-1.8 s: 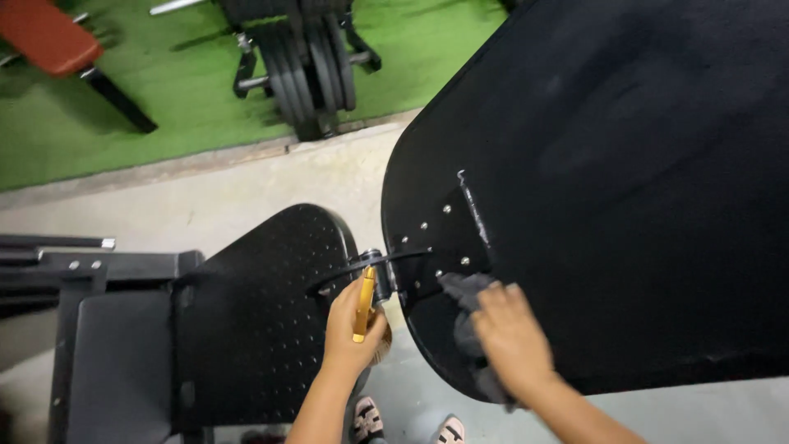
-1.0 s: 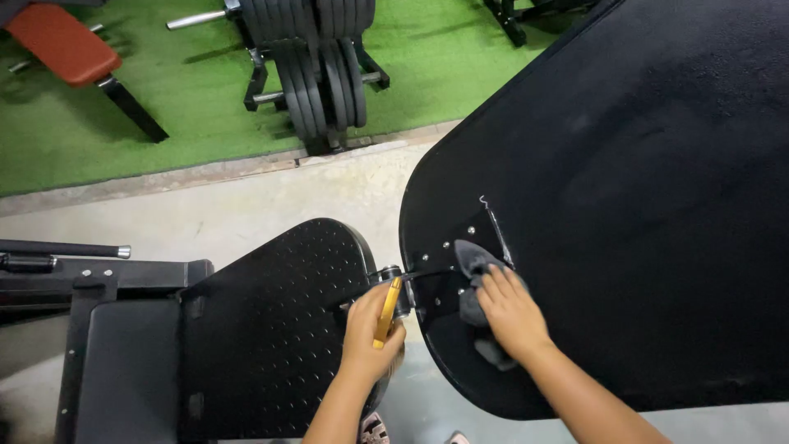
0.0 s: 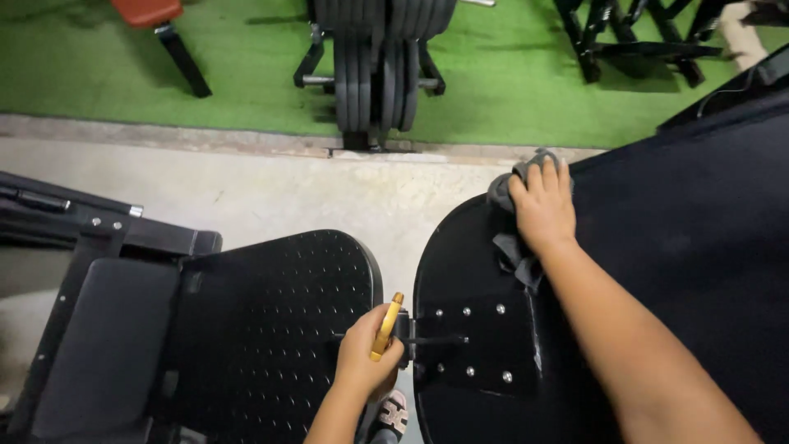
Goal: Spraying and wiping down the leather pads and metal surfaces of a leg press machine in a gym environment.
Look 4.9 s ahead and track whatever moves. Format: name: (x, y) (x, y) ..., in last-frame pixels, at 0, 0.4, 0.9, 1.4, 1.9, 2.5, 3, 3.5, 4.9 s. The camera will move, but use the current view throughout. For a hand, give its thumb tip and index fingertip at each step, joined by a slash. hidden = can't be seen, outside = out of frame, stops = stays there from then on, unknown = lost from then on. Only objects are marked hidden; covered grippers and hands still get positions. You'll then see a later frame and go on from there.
gold spray bottle: (385, 339) (368, 344) (377, 345) (415, 344) (434, 341) (444, 352) (431, 346) (397, 373) outside
dark grey cleaning cloth: (518, 216) (419, 251) (464, 233) (492, 256) (604, 214) outside (540, 328) (509, 307) (361, 331)
left hand: (395, 339)/(389, 305) (378, 344)/(371, 310) (389, 344)/(382, 308) (427, 350)/(426, 309) (449, 344)/(452, 303) (457, 356)/(465, 314) (443, 352)/(449, 310) (412, 377)/(406, 333) outside/(248, 407)
right hand: (514, 199)/(510, 185) (425, 268)/(424, 259) (461, 225)/(463, 215) (513, 253)/(517, 248) (607, 249)/(623, 226) outside (558, 358)/(556, 339) (515, 338)/(523, 291) (334, 359)/(337, 342)

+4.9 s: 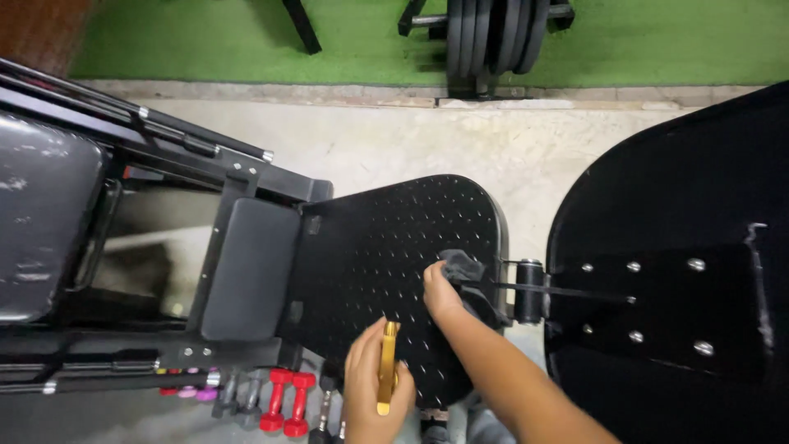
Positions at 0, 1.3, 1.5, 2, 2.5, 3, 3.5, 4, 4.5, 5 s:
gold spray bottle: (388, 372) (497, 306) (487, 306) (439, 333) (422, 327) (429, 328) (444, 338) (464, 330) (494, 336) (512, 315)
dark grey cleaning cloth: (462, 274) (553, 285) (577, 276) (495, 254) (485, 255) (468, 314) (507, 253) (528, 352) (656, 251) (711, 233)
left hand: (399, 368)/(385, 326) (509, 308)/(511, 268) (496, 310)/(499, 269) (452, 332)/(454, 294) (433, 326)/(433, 290) (443, 326)/(442, 290) (456, 336)/(456, 299) (476, 330)/(476, 293) (505, 338)/(506, 296) (523, 318)/(527, 277)
right hand: (435, 298)/(437, 283) (579, 310)/(568, 265) (585, 318)/(591, 279) (488, 290)/(488, 255) (467, 274)/(475, 252) (494, 328)/(481, 297) (491, 284)/(507, 236) (534, 344)/(527, 309) (607, 301)/(633, 251) (665, 293)/(680, 240)

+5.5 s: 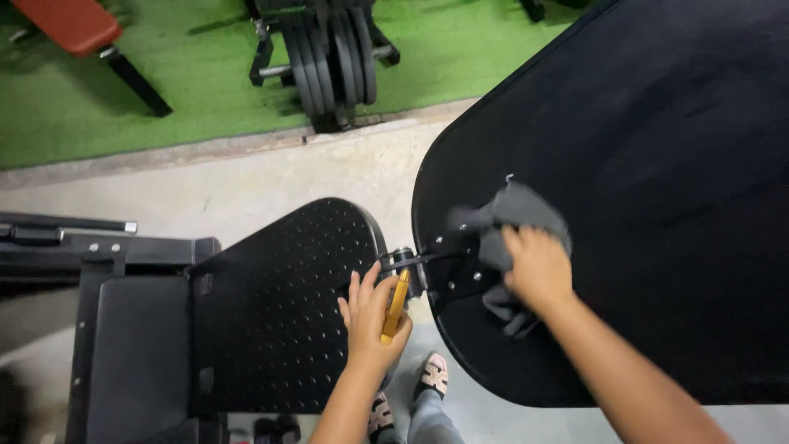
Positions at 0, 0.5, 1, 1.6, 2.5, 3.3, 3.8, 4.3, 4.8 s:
gold spray bottle: (394, 314) (403, 311) (401, 317) (445, 348) (545, 397) (520, 418) (509, 397) (521, 423) outside
dark grey cleaning cloth: (515, 241) (521, 287) (446, 297) (537, 358) (623, 322) (734, 172) (635, 356) (774, 247) (586, 413)
left hand: (404, 319)/(397, 282) (406, 319)/(409, 286) (407, 326)/(412, 293) (448, 358)/(455, 317) (560, 404)/(563, 352) (531, 412)/(531, 338) (521, 397)/(523, 324) (534, 421)/(539, 344) (560, 440)/(542, 382)
right hand: (510, 275)/(505, 231) (523, 334)/(514, 300) (438, 313)/(436, 300) (544, 384)/(539, 372) (611, 364)/(610, 352) (759, 160)/outside (650, 355)/(649, 343) (760, 267)/outside (589, 435)/(577, 417)

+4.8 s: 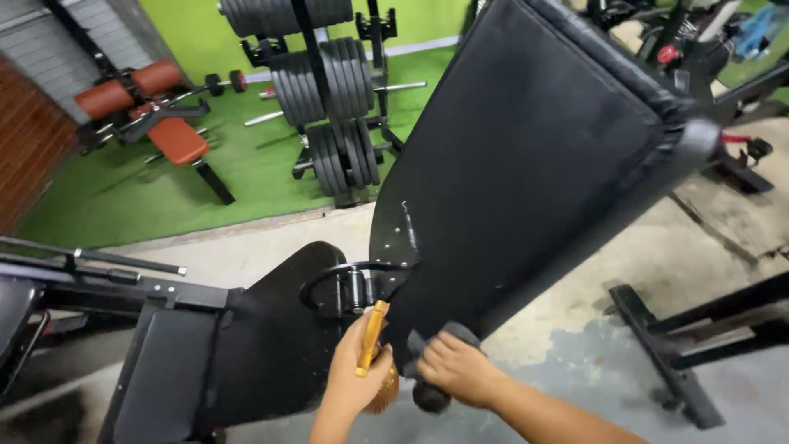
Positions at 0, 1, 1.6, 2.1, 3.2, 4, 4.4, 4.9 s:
gold spray bottle: (377, 360) (643, 334) (685, 284) (724, 293) (733, 298) (655, 429) outside outside
dark grey cleaning cloth: (438, 360) (668, 196) (639, 160) (637, 130) (522, 48) (559, 236) (464, 330) (415, 370)
left hand: (389, 349)/(377, 309) (653, 292)/(624, 243) (687, 176)/(641, 159) (705, 217)/(644, 172) (707, 281)/(643, 211) (615, 405)/(554, 418) outside outside
right hand: (439, 376)/(431, 363) (696, 189)/(676, 169) (650, 152)/(650, 133) (647, 138)/(637, 82) (527, 39)/(518, 14) (568, 255)/(541, 241) (475, 348)/(446, 335) (421, 390)/(400, 382)

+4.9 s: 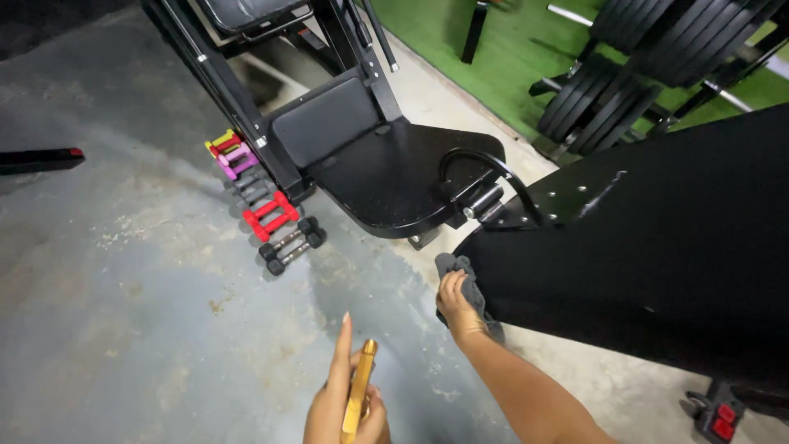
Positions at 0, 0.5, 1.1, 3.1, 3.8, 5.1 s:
gold spray bottle: (359, 401) (368, 372) (437, 375) (401, 256) (436, 287) outside
dark grey cleaning cloth: (464, 286) (455, 285) (525, 299) (461, 314) (485, 298) outside
left hand: (370, 396)/(338, 315) (374, 377)/(352, 307) (443, 355)/(407, 284) (407, 259)/(400, 204) (445, 276)/(431, 210) outside
right hand: (451, 301)/(445, 279) (456, 305)/(453, 287) (520, 336)/(510, 303) (436, 327)/(444, 319) (480, 333)/(484, 326) outside

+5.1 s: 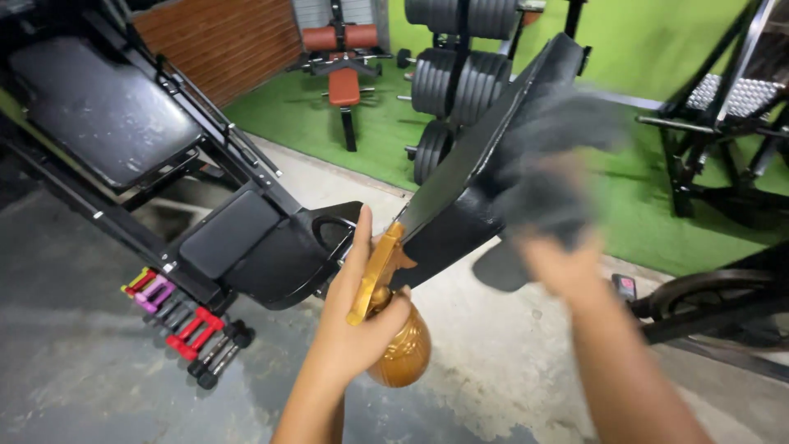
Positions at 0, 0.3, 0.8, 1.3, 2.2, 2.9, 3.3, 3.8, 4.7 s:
gold spray bottle: (391, 318) (403, 302) (419, 258) (464, 220) (580, 171) (645, 128) (676, 101) (669, 71) (616, 82)
dark grey cleaning cloth: (549, 185) (512, 173) (503, 160) (525, 121) (561, 92) (575, 96) (582, 90) (597, 57) (484, 151)
left hand: (400, 297)/(359, 210) (416, 284)/(386, 194) (425, 253)/(400, 178) (473, 217)/(431, 140) (587, 158)/(518, 115) (636, 117)/(597, 69) (663, 94)/(633, 45) (650, 78)/(636, 27) (604, 84)/(584, 64)
right hand: (523, 215)/(545, 169) (515, 186)/(537, 141) (532, 200)/(511, 145) (549, 146)/(536, 94) (570, 108)/(572, 68) (587, 130)/(591, 92) (584, 80)/(578, 58) (610, 74)/(603, 52) (499, 161)/(481, 154)

